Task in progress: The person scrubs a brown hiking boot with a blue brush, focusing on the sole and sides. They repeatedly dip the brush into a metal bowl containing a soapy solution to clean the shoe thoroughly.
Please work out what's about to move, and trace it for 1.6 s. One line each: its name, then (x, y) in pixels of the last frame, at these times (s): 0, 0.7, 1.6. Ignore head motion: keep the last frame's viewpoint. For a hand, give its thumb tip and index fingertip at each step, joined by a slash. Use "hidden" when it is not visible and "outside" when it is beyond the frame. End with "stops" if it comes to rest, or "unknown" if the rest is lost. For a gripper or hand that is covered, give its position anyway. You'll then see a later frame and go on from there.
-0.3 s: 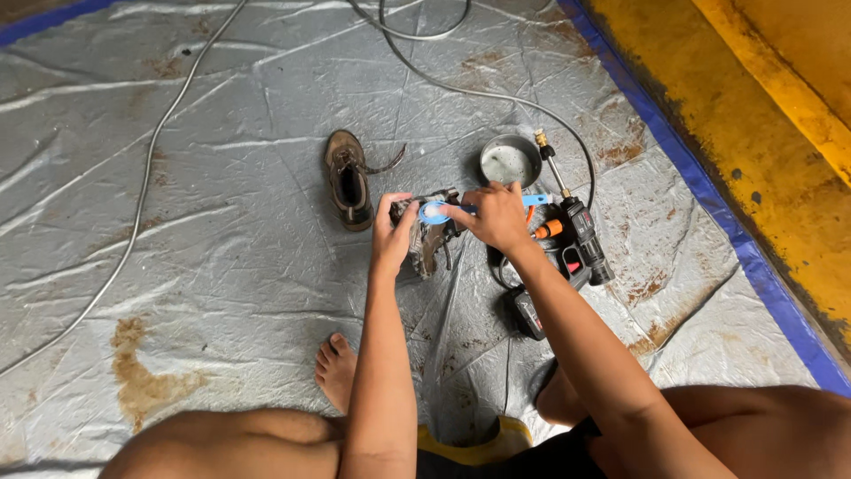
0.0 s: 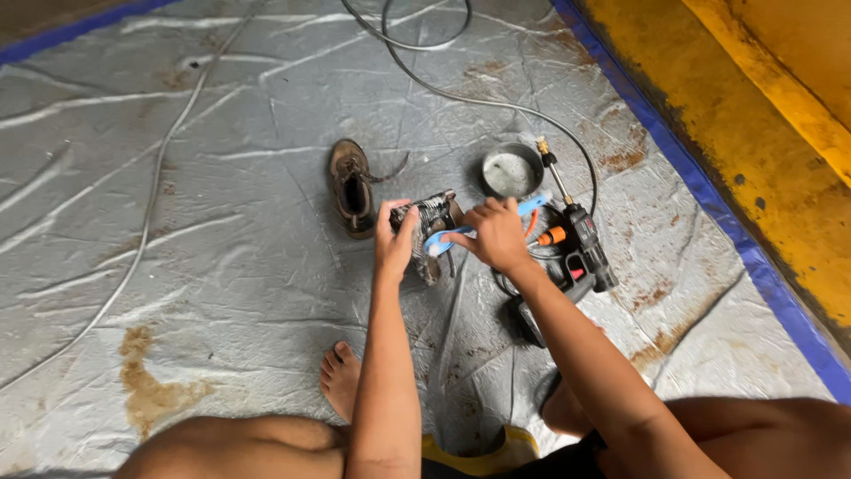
blue scrub brush: (487, 225) (482, 219) (506, 213)
right hand: (441, 239)/(468, 229) (441, 224)/(466, 224) (462, 206)/(488, 219)

